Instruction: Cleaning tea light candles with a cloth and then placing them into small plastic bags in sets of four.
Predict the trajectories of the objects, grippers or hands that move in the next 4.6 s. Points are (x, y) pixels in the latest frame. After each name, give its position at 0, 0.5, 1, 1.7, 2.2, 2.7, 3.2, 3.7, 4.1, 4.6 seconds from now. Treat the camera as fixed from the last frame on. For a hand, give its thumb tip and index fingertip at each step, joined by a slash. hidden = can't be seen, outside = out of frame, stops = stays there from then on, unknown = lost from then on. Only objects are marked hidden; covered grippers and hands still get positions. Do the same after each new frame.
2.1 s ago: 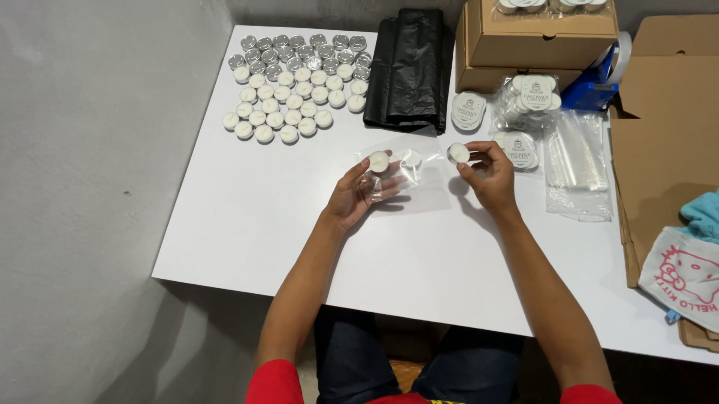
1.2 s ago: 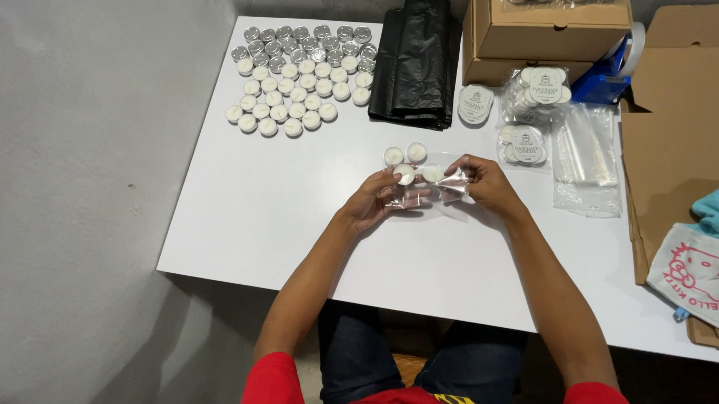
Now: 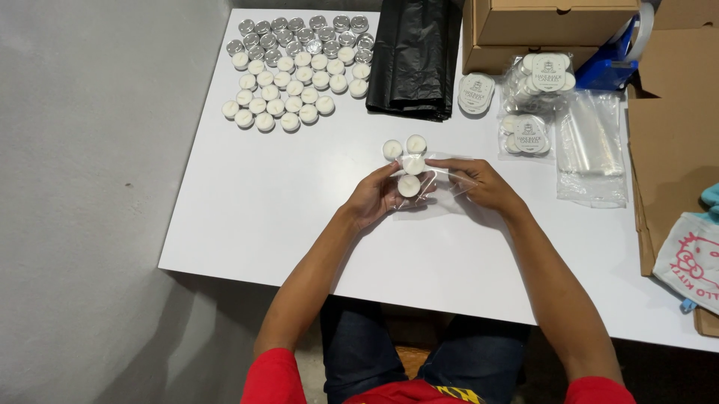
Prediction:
small clear plastic bag: (433, 183) (429, 181) (386, 139) (414, 161) (428, 175) (420, 165) (360, 124) (406, 160) (422, 166) (417, 163)
white tea light candle: (409, 185) (405, 187) (367, 157) (389, 171) (404, 184) (395, 176) (351, 153) (385, 171) (397, 179) (400, 180)
white tea light candle: (413, 164) (404, 164) (356, 139) (383, 151) (400, 162) (388, 155) (338, 135) (377, 151) (390, 157) (392, 159)
white tea light candle: (416, 144) (416, 144) (416, 144) (455, 136) (435, 174) (416, 170) (364, 138) (405, 163) (417, 174) (420, 175)
white tea light candle: (392, 149) (392, 149) (392, 149) (392, 149) (392, 149) (392, 149) (392, 149) (452, 130) (429, 153) (412, 153)
left hand: (400, 162)/(425, 163) (397, 158)/(424, 156) (343, 135)/(369, 126) (363, 140)/(396, 140) (384, 154)/(414, 153) (372, 150)/(401, 144) (317, 131)/(349, 120) (360, 144)/(390, 137) (375, 149)/(407, 146) (378, 151)/(406, 147)
right hand: (452, 173)/(429, 161) (452, 174)/(430, 160) (442, 154)/(444, 142) (455, 151)/(456, 126) (444, 179)/(431, 154) (465, 126)/(455, 122) (390, 164)/(403, 141) (452, 145)/(454, 119) (440, 164)/(428, 136) (441, 148)/(431, 145)

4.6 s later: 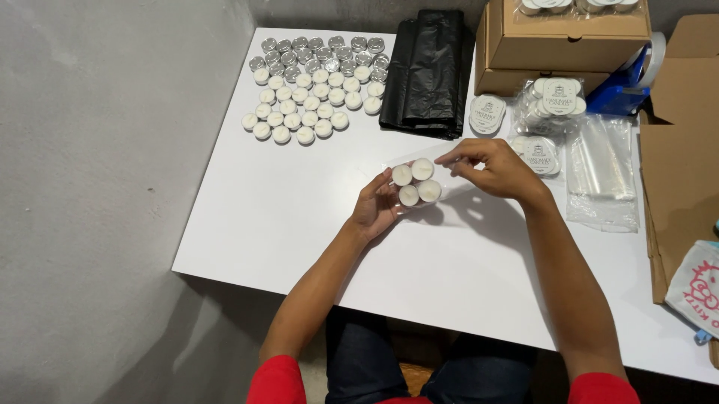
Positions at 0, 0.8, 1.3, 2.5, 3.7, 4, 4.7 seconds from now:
small clear plastic bag: (427, 180) (442, 181) (452, 185) (445, 181) (441, 180) (444, 179) (443, 185)
white tea light candle: (409, 195) (429, 198) (440, 199) (432, 199) stops
white tea light candle: (402, 175) (431, 181) (438, 180) (430, 181) (428, 181) (432, 182) (435, 185)
white tea light candle: (429, 191) (452, 198) (461, 200) (455, 199) stops
white tea light candle: (422, 169) (456, 182) (461, 181) (455, 178) (452, 178) (454, 182) (459, 183)
white printed paper label: (486, 113) (486, 113) (486, 113) (486, 113) (498, 93) (495, 99) (453, 150)
left hand: (389, 166)/(416, 164) (416, 180)/(415, 172) (425, 164)/(444, 159) (420, 164)/(434, 155) (415, 163)/(434, 150) (420, 164)/(440, 152) (428, 169)/(446, 156)
right hand: (451, 166)/(441, 163) (456, 161)/(454, 156) (468, 167)/(465, 162) (492, 130)/(496, 123) (502, 104)/(509, 108) (501, 113)/(513, 89) (464, 139)/(451, 130)

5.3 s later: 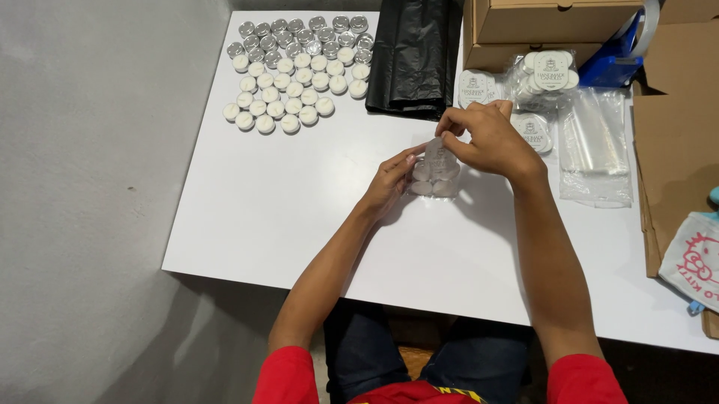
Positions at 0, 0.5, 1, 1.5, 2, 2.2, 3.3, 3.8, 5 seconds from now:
small clear plastic bag: (434, 171) (434, 170) (433, 173) (434, 174) (435, 170) (434, 167) (449, 166) (448, 163) (440, 168)
white printed paper label: (439, 157) (436, 171) (433, 177) (432, 178) (431, 181) (430, 178) (450, 173) (449, 167) (442, 171)
left hand: (412, 156)/(425, 143) (415, 153)/(430, 138) (411, 157)/(428, 146) (414, 151)/(432, 138) (410, 152)/(431, 138) (409, 150)/(430, 137) (422, 162)/(424, 157) (427, 163)/(426, 161) (415, 164)/(418, 174)
right hand: (445, 136)/(443, 137) (447, 150)/(441, 151) (442, 164)/(441, 163) (439, 169)/(438, 167) (456, 120)/(472, 114) (476, 136)/(480, 113) (471, 161)/(472, 156) (473, 159)/(473, 161) (457, 179)/(460, 163)

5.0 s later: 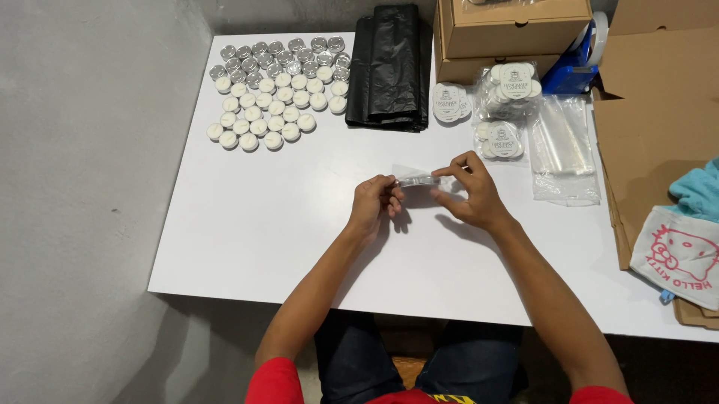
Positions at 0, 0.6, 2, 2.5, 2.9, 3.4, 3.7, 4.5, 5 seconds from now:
left hand: (393, 177)/(396, 186) (413, 190)/(414, 176) (408, 185)/(401, 180) (407, 184)/(399, 178) stops
right hand: (433, 189)/(435, 174) (436, 185)/(438, 176) (586, 58)/(586, 56) (580, 60)/(589, 62) (587, 65)/(588, 63) (596, 66)/(596, 64) (591, 59)/(592, 57) (599, 59)/(594, 52) (597, 67)/(595, 60)

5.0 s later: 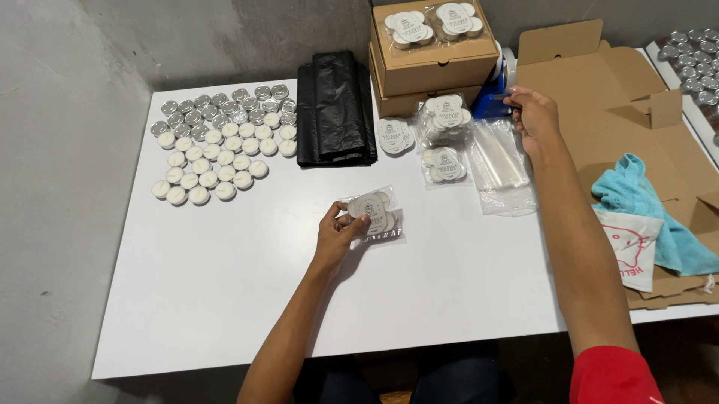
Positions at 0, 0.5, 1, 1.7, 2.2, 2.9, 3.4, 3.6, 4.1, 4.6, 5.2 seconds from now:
small clear plastic bag: (374, 217) (375, 216) (376, 217) (385, 225) (387, 227) (403, 233) (400, 239) stops
white printed paper label: (368, 212) (368, 212) (369, 212) (382, 225) (383, 228) hidden hidden hidden hidden hidden hidden
piece of clear tape: (504, 99) (501, 101) (496, 110) (460, 169) (427, 199) (428, 200) (417, 207) (408, 215) (405, 221) (403, 222) hidden
left hand: (368, 217)/(358, 209) (369, 216)/(357, 209) (370, 217)/(358, 210) (382, 232)/(369, 223) (381, 234)/(371, 225) (392, 238)/(401, 234) (402, 248)/(408, 248) (401, 244)/(406, 248) (406, 251)/(406, 254) (405, 254)/(406, 254) (396, 252)/(404, 252)
right hand: (513, 96)/(510, 90) (508, 104)/(501, 107) (501, 104)/(494, 108) (474, 169)/(459, 162) (435, 200)/(426, 194) (433, 203)/(427, 186) (420, 222)/(414, 186) (409, 231)/(401, 199) (403, 229)/(402, 215) (404, 230)/(402, 217) (405, 225)/(407, 201)

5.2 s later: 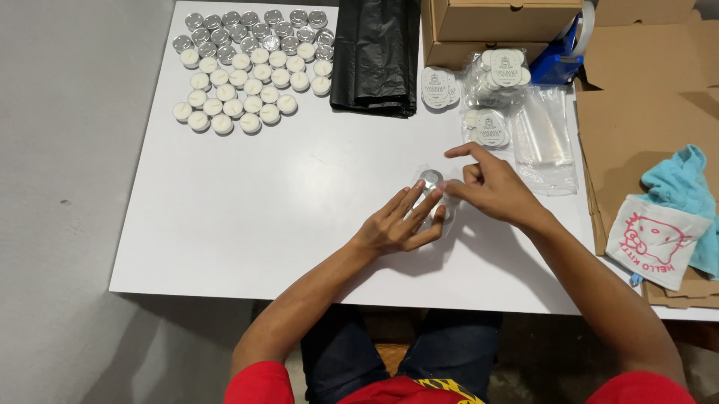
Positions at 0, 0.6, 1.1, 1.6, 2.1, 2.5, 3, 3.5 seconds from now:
small clear plastic bag: (434, 200) (439, 196) (425, 189) (430, 189) (486, 127) stops
white printed paper label: hidden hidden (424, 185) (428, 185) (485, 125) (491, 124) stops
left hand: (434, 213)/(442, 214) (428, 198)/(431, 199) (419, 189)/(413, 177) (415, 177)/(411, 167) (384, 164)/(392, 161) stops
right hand: (444, 187)/(448, 162) (453, 219)/(442, 183) (435, 192)/(440, 174) (435, 189)/(442, 174) (493, 130)/(509, 112) (499, 125)/(519, 110) (462, 147)/(477, 118) (462, 151)/(481, 120)

